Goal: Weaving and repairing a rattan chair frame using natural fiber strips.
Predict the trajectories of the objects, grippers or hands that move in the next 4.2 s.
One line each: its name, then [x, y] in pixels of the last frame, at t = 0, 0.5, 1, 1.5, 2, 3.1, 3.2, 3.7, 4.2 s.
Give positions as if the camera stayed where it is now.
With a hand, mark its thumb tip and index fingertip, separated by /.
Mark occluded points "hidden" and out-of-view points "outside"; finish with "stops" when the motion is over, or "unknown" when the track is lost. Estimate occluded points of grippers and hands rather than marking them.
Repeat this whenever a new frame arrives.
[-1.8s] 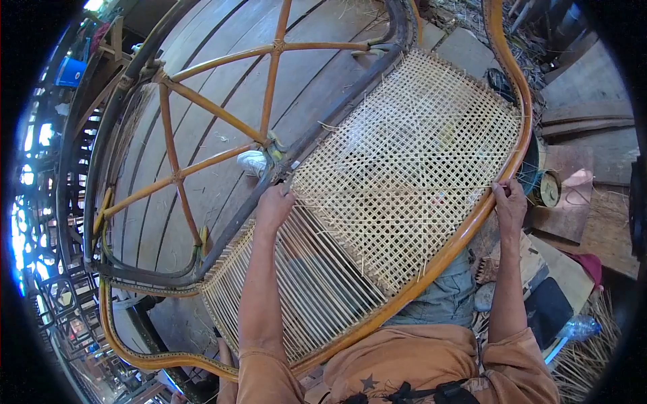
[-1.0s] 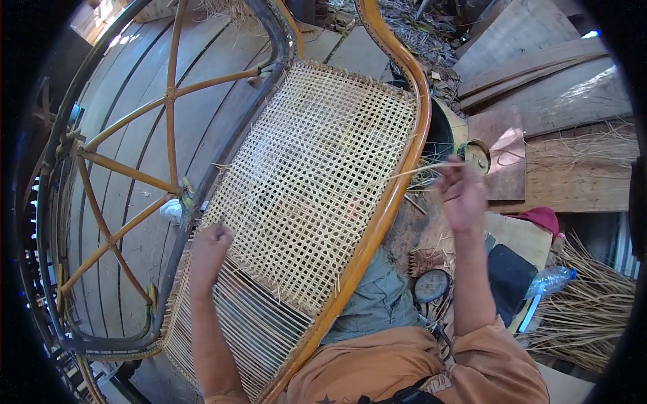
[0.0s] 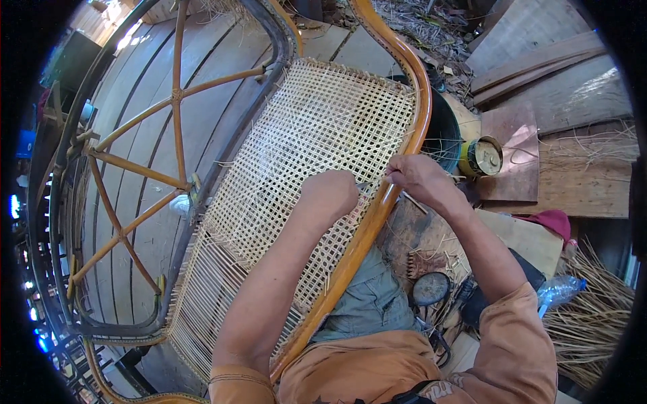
metal weaving tool with black wrapped handle: [356, 187] hidden hidden hidden [363, 190] [361, 182] [365, 181] [340, 163] [321, 170]
left hand: [350, 191]/[341, 195] [361, 193]/[343, 197] [359, 207]/[358, 204] [365, 200]/[358, 206] [354, 202]/[344, 205] [346, 194]/[344, 196] [357, 186]/[345, 192] [371, 178]/[368, 176] [365, 185]/[359, 181]
right hand: [392, 177]/[395, 176] [392, 171]/[399, 170] [390, 169]/[396, 164] [383, 174]/[381, 170] [385, 173]/[388, 168] [393, 170]/[397, 166] [396, 170]/[402, 168] [396, 172]/[404, 170] [397, 179]/[401, 178]

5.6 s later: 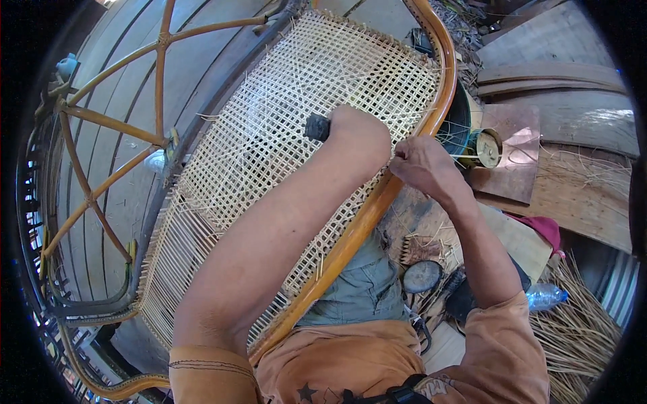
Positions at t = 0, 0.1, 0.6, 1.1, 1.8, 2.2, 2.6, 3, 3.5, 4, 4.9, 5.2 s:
metal weaving tool with black wrapped handle: [322, 128] [325, 126] [312, 126] [321, 127] [334, 124] [325, 126] [326, 131] [333, 127] [316, 130] [252, 157] [305, 136] [318, 129]
thin pale rattan strip: [451, 156] [451, 156] [391, 159] [444, 157] [449, 154] [447, 155] [449, 154] [405, 154] [391, 155] [389, 153] [451, 140] [451, 141]
left hand: [365, 148]/[359, 148] [367, 147]/[362, 147] [366, 155]/[354, 148] [363, 154]/[358, 153] [365, 157]/[364, 154] [365, 152]/[360, 151] [366, 151]/[362, 151] [368, 150]/[367, 149] [366, 155]/[358, 149] [325, 157]/[304, 156] [351, 151]/[346, 150] [357, 150]/[356, 150]
right hand: [396, 160]/[403, 162] [397, 161]/[406, 161] [395, 165]/[402, 167] [395, 170]/[401, 171] [394, 169]/[404, 171] [396, 166]/[405, 171] [397, 162]/[404, 167] [393, 160]/[403, 162] [395, 162]/[403, 162] [391, 153]/[394, 151] [385, 156]/[390, 158] [389, 160]/[396, 163]

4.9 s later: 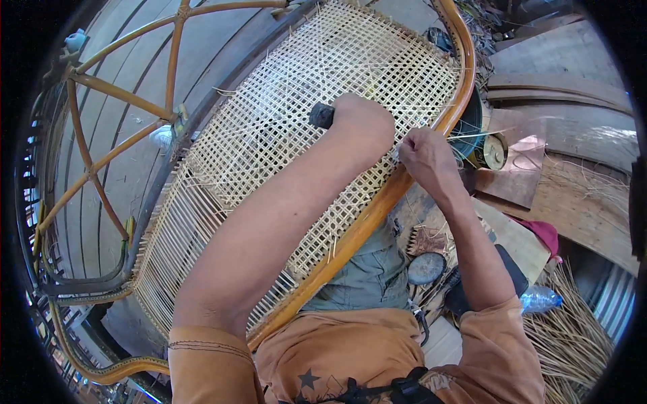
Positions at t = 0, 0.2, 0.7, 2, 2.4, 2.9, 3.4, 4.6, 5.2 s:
metal weaving tool with black wrapped handle: [327, 117] [340, 112] [322, 125] [341, 140] [334, 136] [232, 161] [207, 180] [190, 172] [182, 173]
thin pale rattan strip: [465, 136] [465, 137] [464, 145] [456, 143] [445, 142] [432, 142] [428, 144] [413, 143] [320, 155]
left hand: [371, 137]/[365, 136] [377, 136]/[374, 136] [376, 141]/[363, 135] [343, 139]/[325, 145] [336, 144]/[323, 148] [240, 165]/[231, 168] [214, 187]/[203, 187] [193, 179]/[185, 179] [188, 180]/[181, 181]
right hand: [403, 145]/[407, 148] [407, 149]/[412, 153] [402, 148]/[402, 142] [367, 152]/[364, 143] [348, 148]/[346, 146] [254, 169]/[252, 168] [328, 139]/[324, 121] [416, 141]/[424, 144] [416, 143]/[421, 144]

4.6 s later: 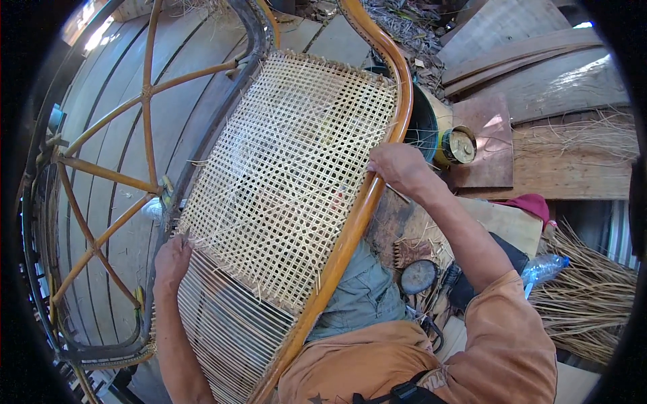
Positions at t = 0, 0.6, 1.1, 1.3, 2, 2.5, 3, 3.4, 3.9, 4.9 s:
metal weaving tool with black wrapped handle: [185, 238] [178, 240] [155, 272] [219, 294] [300, 352] [304, 352] [305, 350] [304, 348] [360, 155] [368, 154]
thin pale rattan strip: [368, 169] [290, 202] [286, 201] [290, 199] [291, 200] [298, 200] [298, 199] [292, 199] [296, 198] [377, 157]
left hand: [189, 244]/[181, 245] [185, 246]/[178, 247] [165, 266]/[164, 266] [226, 289]/[225, 290] [311, 350]/[305, 350] [313, 348]/[308, 349] [313, 347]/[308, 347] [318, 340]/[312, 342] [371, 165]/[369, 167] [355, 174]/[352, 181]

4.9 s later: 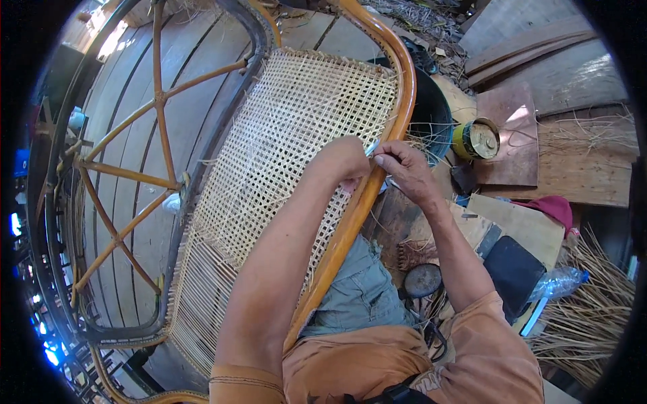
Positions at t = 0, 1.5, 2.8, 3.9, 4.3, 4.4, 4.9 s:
metal weaving tool with black wrapped handle: [369, 150] [332, 168] [270, 182] [294, 179] [303, 178] [284, 190] [281, 166]
thin pale rattan strip: [375, 155] [365, 169] [364, 167] [228, 255] [322, 181] [335, 180] [352, 187]
left hand: [355, 172]/[352, 179] [328, 180]/[316, 177] [274, 197]/[264, 199] [344, 184]/[340, 182] [311, 182]/[310, 185] [311, 181]/[307, 183] [317, 171]/[317, 172]
right hand: [379, 159]/[377, 155] [369, 167]/[373, 162] [369, 168]/[366, 160] [227, 219]/[226, 211] [332, 184]/[342, 183] [344, 182]/[355, 183] [354, 186]/[364, 187]

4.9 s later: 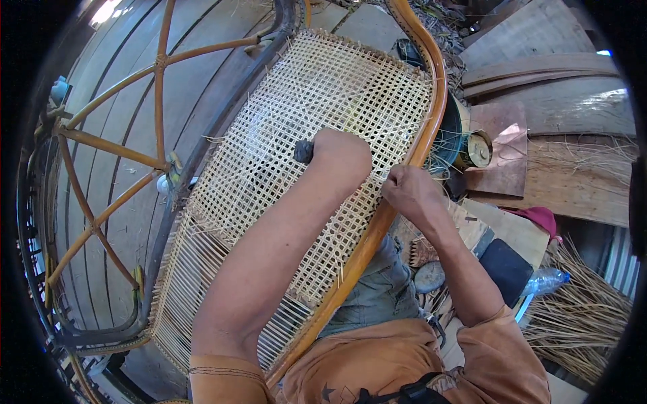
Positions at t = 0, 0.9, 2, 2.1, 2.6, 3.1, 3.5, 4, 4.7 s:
metal weaving tool with black wrapped handle: [308, 153] [261, 167] [295, 165] [292, 167] [258, 174] [240, 179] [280, 170] [283, 168] [229, 189]
thin pale rattan strip: [383, 183] [353, 175] [366, 185] [363, 181] [349, 173] [332, 171] [358, 178] [357, 180] [331, 165]
left hand: [351, 162]/[346, 163] [332, 172]/[309, 170] [339, 175]/[335, 176] [339, 176]/[334, 178] [322, 172]/[306, 173] [316, 170]/[296, 173] [325, 171]/[324, 173] [330, 178]/[325, 179] [298, 175]/[280, 180]
right hand: [388, 181]/[394, 184] [362, 174]/[366, 178] [371, 178]/[378, 180] [370, 178]/[377, 180] [366, 176]/[366, 172] [341, 174]/[345, 168] [360, 180]/[366, 180] [361, 184]/[368, 184] [341, 168]/[344, 162]

